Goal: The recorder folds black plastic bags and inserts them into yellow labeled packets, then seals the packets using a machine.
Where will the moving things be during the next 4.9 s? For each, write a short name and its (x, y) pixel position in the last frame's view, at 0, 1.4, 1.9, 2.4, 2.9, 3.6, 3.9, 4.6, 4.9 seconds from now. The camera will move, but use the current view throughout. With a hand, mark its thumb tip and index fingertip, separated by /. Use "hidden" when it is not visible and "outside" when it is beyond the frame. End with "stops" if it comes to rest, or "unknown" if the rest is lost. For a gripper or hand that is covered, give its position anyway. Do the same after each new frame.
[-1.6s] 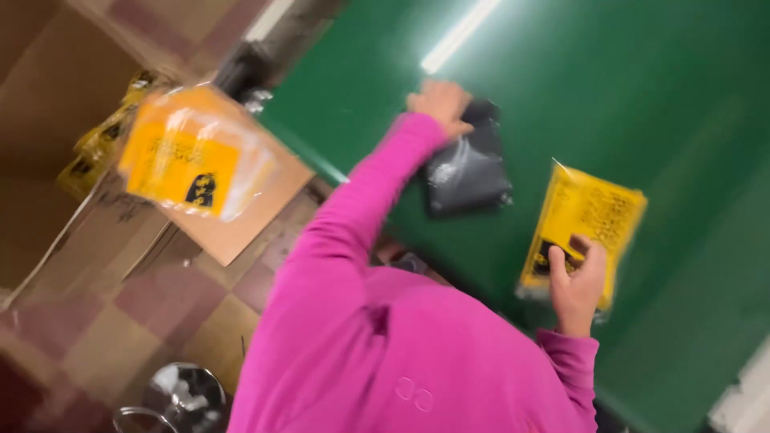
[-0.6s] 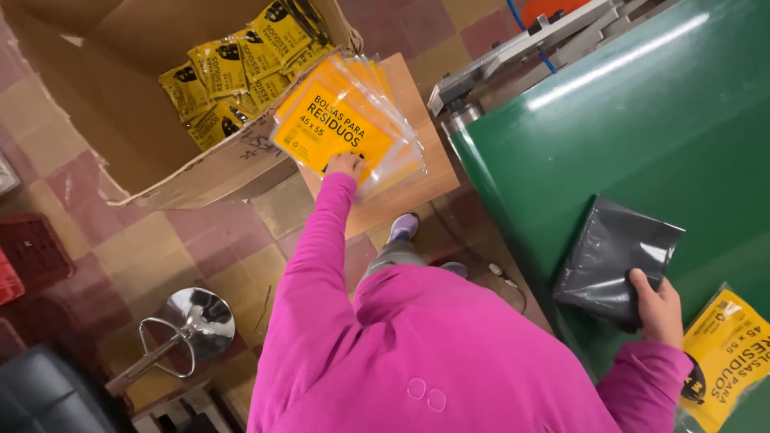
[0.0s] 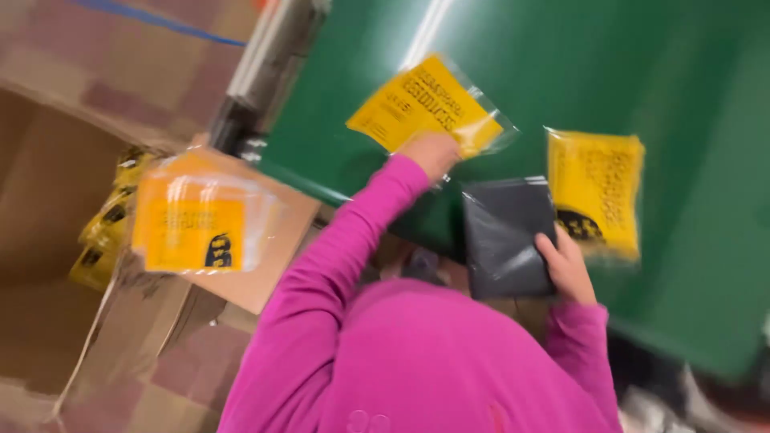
yellow labeled packet: (594, 195) (594, 195) (594, 195) hidden hidden (651, 250) (597, 357) outside outside
yellow labeled packet: (427, 111) (462, 107) (532, 157) (607, 179) (594, 179) (698, 243) (650, 418) outside outside
black plastic bag bundle: (510, 238) (447, 211) (510, 182) hidden hidden hidden hidden hidden hidden
left hand: (452, 159)/(452, 155) (405, 166)/(400, 161) (450, 158)/(448, 148) (560, 210)/(564, 201) (603, 222)/(619, 158) (616, 268)/(675, 206) (590, 384)/(607, 376) (586, 418)/(578, 404) (627, 419)/(611, 399)
right hand: (540, 238)/(536, 222) (495, 164)/(493, 166) (572, 172)/(568, 190) (622, 232)/(619, 234) (603, 233)/(603, 240) (711, 285)/(711, 285) outside outside outside

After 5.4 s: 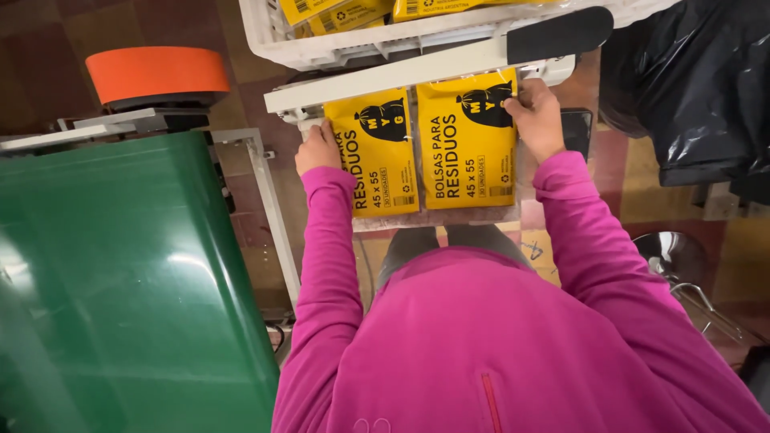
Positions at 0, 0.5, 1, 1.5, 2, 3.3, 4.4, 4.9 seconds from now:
white sealer lever with black grip: (440, 61) (440, 61) (422, 70) (417, 78) (408, 80) (381, 86) (411, 84) (413, 83)
left hand: (326, 121)/(324, 134) (322, 121)/(319, 132) (441, 153)/(428, 116) (460, 135)/(454, 99) (398, 134)/(367, 110) (364, 192)/(322, 175) (508, 208)/(492, 175) (509, 205)/(490, 176)
right hand: (508, 100)/(512, 86) (509, 99)/(518, 78) (448, 50)/(459, 40) (458, 63)/(472, 54) (458, 67)/(470, 56) stops

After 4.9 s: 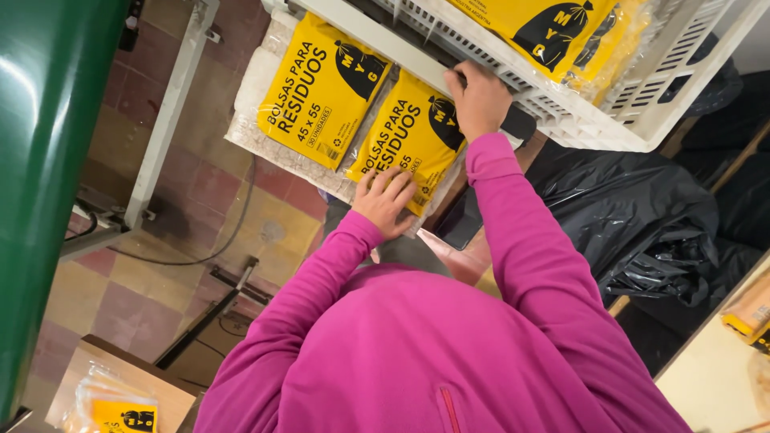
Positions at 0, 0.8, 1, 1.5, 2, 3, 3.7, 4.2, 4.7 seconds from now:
yellow labeled packet: (409, 138) (409, 138) (409, 138) (409, 138) (409, 142) (448, 207) (411, 182) (407, 184) (412, 177)
yellow labeled packet: (325, 91) (325, 91) (325, 91) (325, 91) (331, 96) (320, 162) (302, 138) (307, 145) (319, 142)
white sealer lever with black grip: (407, 55) (405, 54) (396, 50) (385, 50) (413, 49) stops
left hand: (412, 218)/(414, 183) (376, 163)/(356, 129) (338, 112)/(298, 72) (329, 106)/(281, 54) (330, 106)/(288, 60) (293, 160)/(283, 143) (373, 134)/(378, 90) (363, 111)/(366, 104) (336, 107)/(306, 57)
right hand: (448, 71)/(459, 72) (451, 72)/(460, 74) (450, 74)/(461, 73) (447, 74)/(459, 75) (456, 132)/(476, 133) (477, 206)/(474, 193) (387, 137)/(404, 108) (395, 125)/(399, 126) (435, 157)/(480, 145)

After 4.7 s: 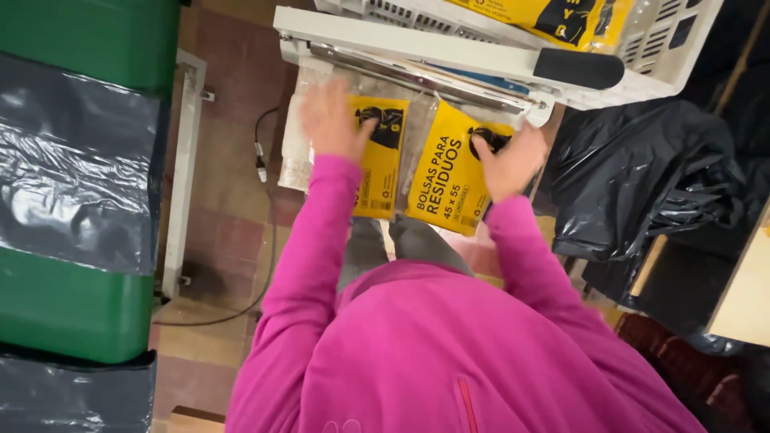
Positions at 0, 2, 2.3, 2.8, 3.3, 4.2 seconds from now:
black plastic bag bundle: (70, 397) (70, 397) outside (1, 387) outside (0, 338)
left hand: (375, 121)/(342, 82) (191, 360)/(125, 382) (119, 421)/(82, 430) outside outside outside

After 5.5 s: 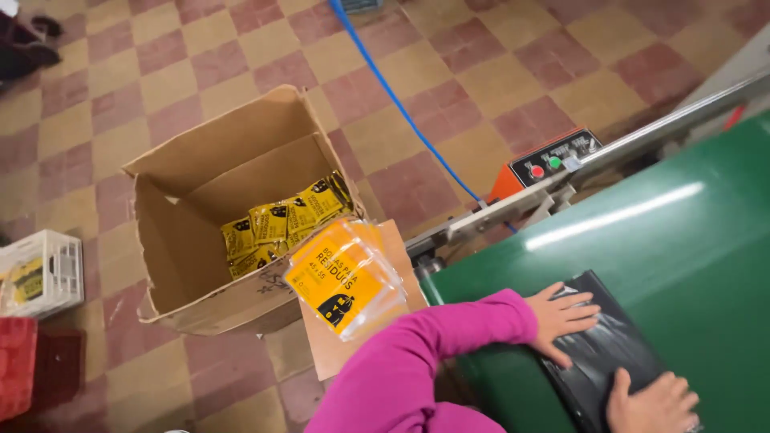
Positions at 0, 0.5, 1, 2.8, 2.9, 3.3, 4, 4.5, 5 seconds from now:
black plastic bag bundle: (608, 355) (589, 380) (617, 428) (579, 391) stops
left hand: (561, 368)/(592, 324) (526, 407)/(525, 395) (584, 361)/(575, 359) outside outside outside outside outside outside
right hand: (620, 384)/(658, 395) (536, 407)/(558, 386) outside outside outside outside outside outside outside

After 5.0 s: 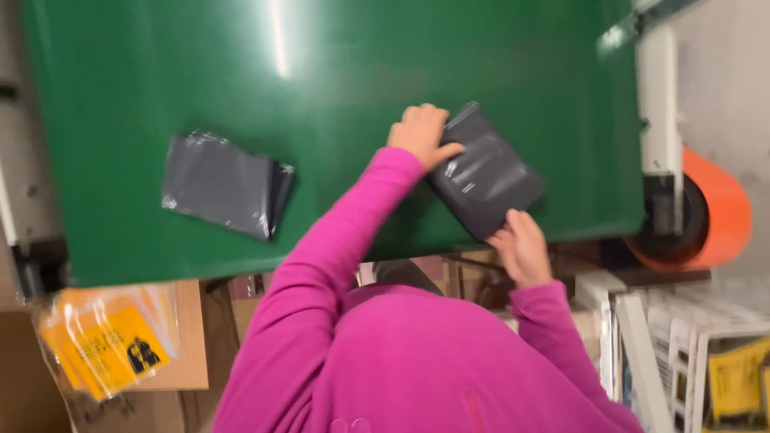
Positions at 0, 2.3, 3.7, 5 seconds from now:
black plastic bag bundle: (225, 185) (225, 185) (225, 185) (244, 202)
black plastic bag bundle: (484, 172) hidden (384, 222) hidden
yellow labeled packet: (118, 346) (306, 98) (349, 123) (339, 180)
left hand: (458, 148)/(442, 117) (355, 151)/(350, 135) (325, 190)/(314, 182) (205, 190)/(186, 179)

